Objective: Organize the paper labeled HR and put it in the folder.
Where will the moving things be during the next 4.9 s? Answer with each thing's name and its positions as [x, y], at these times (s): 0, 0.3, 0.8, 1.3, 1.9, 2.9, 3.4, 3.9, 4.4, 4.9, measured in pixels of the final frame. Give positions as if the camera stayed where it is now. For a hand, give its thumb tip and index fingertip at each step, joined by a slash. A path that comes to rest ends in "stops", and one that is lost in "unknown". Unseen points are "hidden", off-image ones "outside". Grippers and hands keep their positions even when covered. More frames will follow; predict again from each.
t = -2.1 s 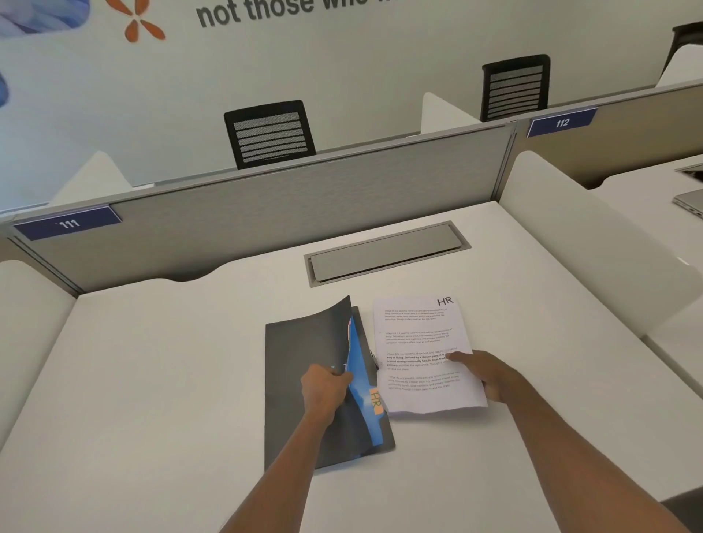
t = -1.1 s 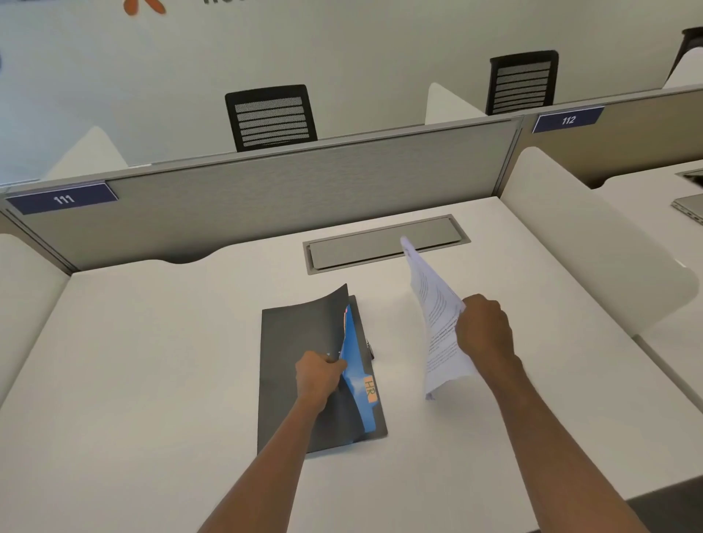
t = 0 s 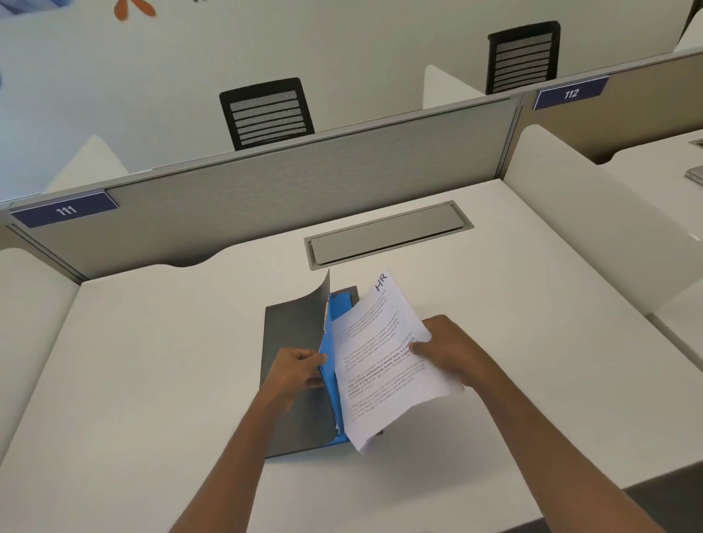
white printed paper labeled HR: [383, 360] [367, 351] [362, 351] [357, 358] [350, 363] [362, 368] [364, 364] [353, 346] [353, 347] [362, 353]
dark gray folder with blue dividers: [316, 371] [317, 373] [316, 373] [317, 372] [314, 367] [326, 372] [329, 369] [326, 356] stops
left hand: [328, 356]/[330, 367] [330, 357]/[330, 369] [328, 356]/[329, 368] [325, 356]/[328, 368] [325, 356]/[328, 367] [340, 360]/[340, 369] [344, 357]/[344, 367] [336, 339]/[337, 350] [342, 342]/[341, 353] [349, 352]/[341, 359]
right hand: [412, 342]/[410, 337] [396, 333]/[396, 336] [389, 340]/[386, 348] [366, 362]/[371, 349] [361, 394]/[362, 374] [371, 301]/[368, 301] [354, 295]/[357, 301] [367, 352]/[370, 357] [357, 358]/[360, 364] [372, 362]/[372, 358]

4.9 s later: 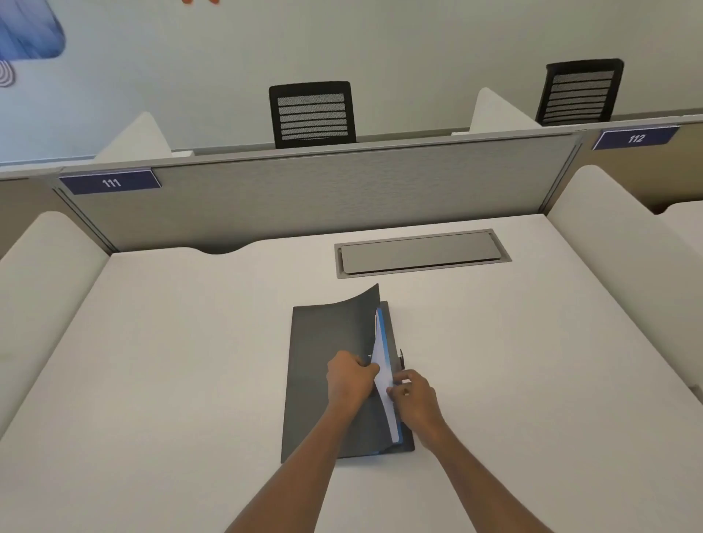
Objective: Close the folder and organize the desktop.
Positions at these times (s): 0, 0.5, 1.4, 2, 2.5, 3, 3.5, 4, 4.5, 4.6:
dark gray folder with blue dividers: [345, 378] [345, 380] [371, 411] stops
left hand: [370, 372]/[362, 380] [383, 373]/[373, 369] [391, 418]/[399, 398] [408, 386]/[408, 404] [409, 396]/[410, 400] [408, 396]/[407, 398] [403, 394]/[404, 391] [362, 393]/[359, 390] [326, 403]/[310, 407] [328, 402]/[309, 406]
right hand: [393, 388]/[393, 383] [387, 411]/[393, 384] [420, 441]/[417, 423] [433, 415]/[424, 388] [431, 414]/[423, 387] [431, 415]/[423, 386] [430, 416]/[425, 391] [409, 391]/[433, 381] [387, 399]/[423, 384] [386, 400]/[423, 384]

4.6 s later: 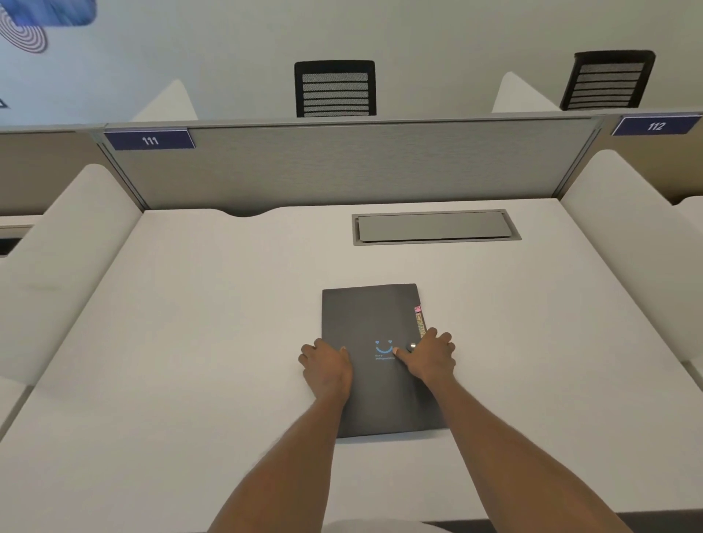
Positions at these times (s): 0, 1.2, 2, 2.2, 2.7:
dark gray folder with blue dividers: [379, 358] [286, 299] [275, 288] [275, 283] [278, 259]
left hand: [340, 348]/[323, 351] [255, 290]/[243, 290] [262, 299]/[256, 281] [262, 290]/[255, 273] [273, 267]/[261, 251]
right hand: [393, 350]/[428, 341] [306, 298]/[331, 288] [281, 307]/[292, 291] [281, 303]/[292, 289] [279, 271]/[292, 262]

